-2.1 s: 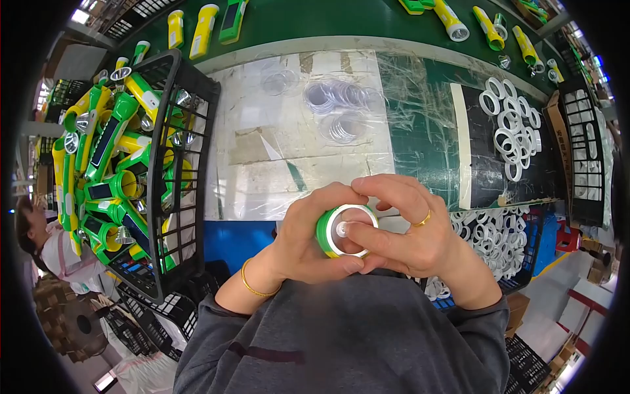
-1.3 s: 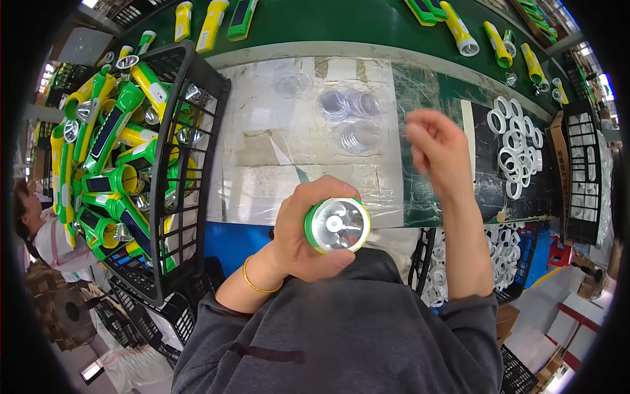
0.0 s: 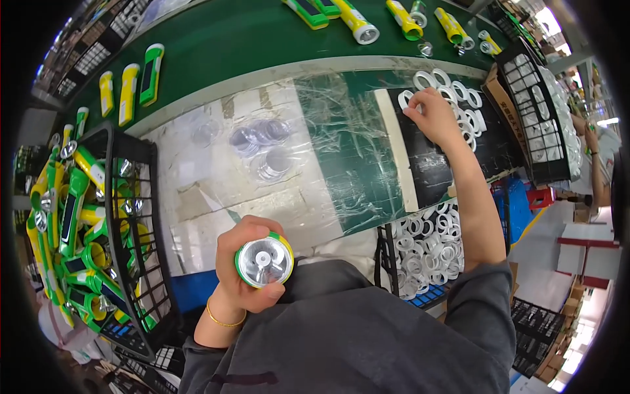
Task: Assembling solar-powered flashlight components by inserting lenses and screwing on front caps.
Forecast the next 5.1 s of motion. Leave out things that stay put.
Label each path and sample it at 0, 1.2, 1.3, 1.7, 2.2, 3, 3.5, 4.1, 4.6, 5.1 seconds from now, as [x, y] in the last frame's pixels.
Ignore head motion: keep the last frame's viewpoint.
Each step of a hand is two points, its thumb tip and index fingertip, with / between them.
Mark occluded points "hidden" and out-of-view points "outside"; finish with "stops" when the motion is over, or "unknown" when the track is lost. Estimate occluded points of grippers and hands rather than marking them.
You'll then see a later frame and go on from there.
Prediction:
green and yellow solar flashlight: [264, 261] [284, 255] [291, 256] [279, 220] [256, 186] [255, 183] [252, 174] [270, 193] [254, 184] [228, 147]
white plastic front cap ring: [409, 100] [266, 264] [266, 270] [298, 208] [287, 152] [304, 165] [301, 154] [291, 175] [274, 154] [202, 93]
clear round lens: [265, 262] [285, 257] [294, 257] [306, 203] hidden hidden hidden hidden hidden hidden
left hand: [289, 285]/[263, 226] [300, 289]/[267, 215] [308, 292]/[288, 222] [304, 224]/[277, 196] [281, 175]/[269, 163] [296, 187]/[275, 168] [279, 164]/[269, 155] [297, 188]/[286, 171] [283, 176]/[270, 161] [228, 116]/[240, 99]
right hand: [408, 111]/[413, 103] [301, 287]/[254, 266] [298, 293]/[249, 267] [275, 286]/[273, 179] [255, 148]/[289, 127] [283, 130]/[292, 180] [277, 119]/[293, 145] [272, 186]/[273, 133] [251, 175]/[272, 145] [361, 113]/[340, 132]

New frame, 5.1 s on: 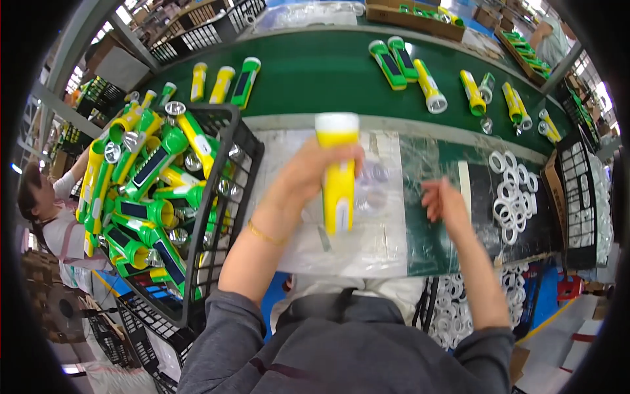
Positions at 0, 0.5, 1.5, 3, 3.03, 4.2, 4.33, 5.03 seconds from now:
green and yellow solar flashlight: [338, 174] [350, 79] stops
green and yellow solar flashlight: [197, 140] [197, 140] [361, 271] [363, 286] [363, 285] [354, 276] [359, 273] [360, 266]
white plastic front cap ring: [337, 123] [321, 49] stops
clear round lens: hidden hidden hidden hidden hidden [393, 235] [368, 273] [365, 266]
left hand: [354, 151]/[360, 139] [327, 76]/[318, 77] [380, 294]/[369, 244] [380, 304]/[382, 257] [376, 304]/[380, 258] [356, 300]/[362, 246] [363, 294]/[365, 245] [367, 297]/[365, 238]
right hand: [444, 178]/[422, 189] [428, 201]/[424, 201] [391, 285]/[387, 225] [389, 337]/[361, 265] [402, 325]/[369, 258] [407, 233]/[394, 228] [384, 261]/[376, 252] [371, 291]/[371, 276]

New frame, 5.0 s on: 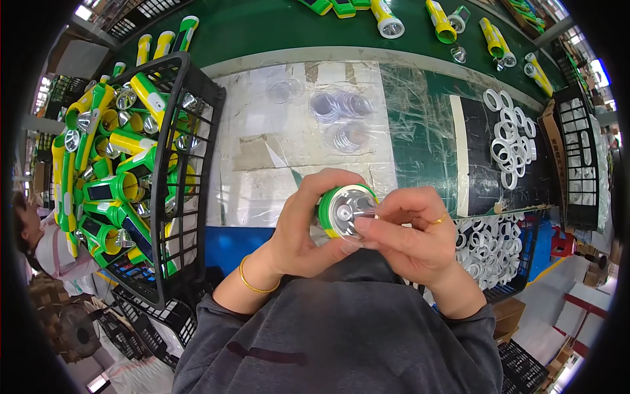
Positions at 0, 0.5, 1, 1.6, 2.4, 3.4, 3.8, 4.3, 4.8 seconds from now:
green and yellow solar flashlight: [346, 213] [346, 214] [326, 215] [319, 210] [323, 216] [314, 155] [315, 136] [323, 162] [328, 159]
white plastic front cap ring: [492, 99] [492, 99] [493, 102] [400, 147] [344, 213] [386, 128] [391, 120] [384, 137] [387, 144]
clear round lens: [352, 213] [353, 214] [327, 215] [320, 210] [344, 214] hidden hidden hidden hidden
left hand: [358, 253]/[350, 177] [356, 254]/[353, 178] [331, 241]/[331, 183] [325, 245]/[329, 176] [335, 253]/[329, 158] [349, 138]/[346, 129] [365, 139]/[357, 124] [364, 153]/[359, 139] [359, 159]/[355, 133]
right hand: [362, 245]/[360, 225] [364, 237]/[356, 226] [489, 109]/[496, 92] [419, 144]/[418, 122] [362, 248]/[317, 203] [357, 92]/[371, 117] [364, 82]/[368, 117] [344, 130]/[366, 100] [369, 164]/[368, 99]

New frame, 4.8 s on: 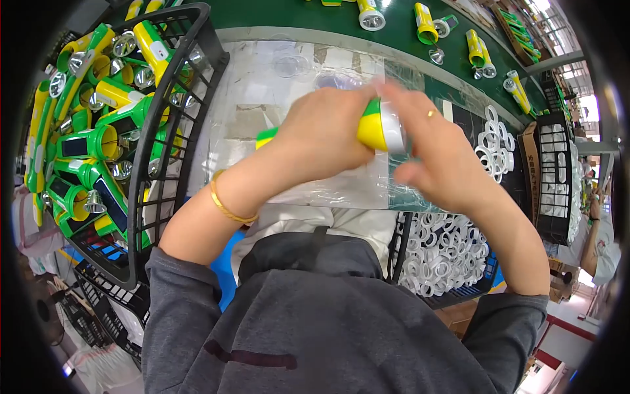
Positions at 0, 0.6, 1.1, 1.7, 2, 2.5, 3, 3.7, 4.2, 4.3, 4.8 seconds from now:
green and yellow solar flashlight: [335, 133] [345, 203] [345, 135] [347, 137] [341, 112] [360, 123] [365, 161] [360, 159] [357, 131] [353, 114] [371, 11]
white plastic front cap ring: [394, 128] [396, 195] [390, 100] [399, 120] [387, 95] [397, 112] [409, 143] [403, 118] [376, 67] [366, 54] outside
left hand: [366, 138]/[367, 111] [387, 203]/[394, 178] [382, 145]/[375, 121] [403, 167]/[399, 133] [373, 122]/[366, 99] [377, 139]/[374, 114] [395, 193]/[408, 156] [410, 177]/[405, 162] [400, 103]/[412, 98] [391, 75]/[402, 74] [379, 6]/outside
right hand: [390, 137]/[390, 81] [382, 217]/[383, 140] [460, 54]/[401, 68] [389, 128]/[398, 103] [387, 71]/[386, 85] [407, 120]/[406, 58] [398, 173]/[404, 112] [436, 143]/[395, 85] [506, 54]/[435, 38] [488, 90]/[446, 77] [422, 136]/[417, 133]

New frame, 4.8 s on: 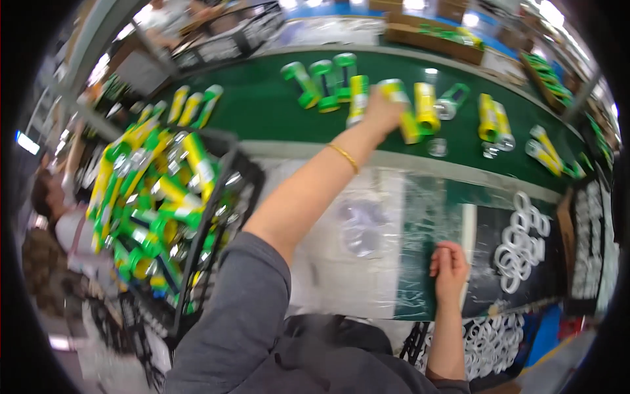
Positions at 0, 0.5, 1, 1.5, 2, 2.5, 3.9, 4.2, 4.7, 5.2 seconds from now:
green and yellow solar flashlight: [401, 110] [380, 111] stops
green and yellow solar flashlight: [426, 108] [426, 108] [428, 105] [393, 365] [351, 337] [332, 342] [282, 320] [293, 315] [338, 335] [330, 320]
clear round lens: hidden hidden hidden hidden hidden hidden [324, 177] [373, 213] [348, 325] [323, 313]
left hand: [402, 110]/[387, 98] [196, 187]/[210, 170] [218, 293]/[222, 268] [379, 363]/[425, 304] [359, 346]/[375, 303] [352, 364]/[368, 306] [317, 345]/[318, 304] [330, 339]/[329, 293] [359, 353]/[351, 300] [328, 325]/[326, 288]
right hand: [443, 248]/[438, 245] [429, 238]/[428, 235] [424, 116]/[439, 116] [387, 369]/[390, 338] [402, 306]/[396, 279] [369, 346]/[364, 335] [331, 191]/[331, 178] [374, 213]/[375, 209] [352, 319]/[362, 306] [505, 287]/[513, 285]

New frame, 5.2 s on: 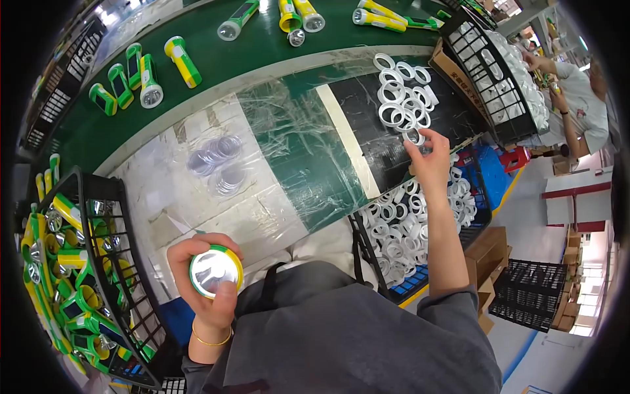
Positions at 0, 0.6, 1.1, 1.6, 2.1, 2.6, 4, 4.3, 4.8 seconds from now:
green and yellow solar flashlight: [216, 272] [218, 278] [217, 280] [232, 270] [212, 245] [198, 250] [187, 163] [186, 87] [178, 45]
white plastic front cap ring: [416, 136] [308, 173] [274, 189] [221, 274] [237, 222] [181, 198] [175, 99] [182, 43] [179, 31]
clear round lens: [216, 271] [222, 277] [229, 273] [257, 256] [253, 210] [191, 183] hidden hidden hidden
left hand: [231, 280]/[201, 244] [255, 295]/[212, 249] [260, 299]/[217, 245] [280, 299]/[235, 223] [254, 232]/[226, 212] [224, 226]/[227, 214] [208, 140]/[214, 123] [203, 66]/[202, 66] [224, 38]/[216, 14]
right hand: [407, 142]/[415, 136] [322, 161]/[319, 148] [297, 211]/[267, 171] [280, 276]/[213, 267] [231, 275]/[237, 194] [205, 94]/[213, 160] [257, 24]/[231, 69] [308, 95]/[306, 98] [298, 101]/[299, 102]

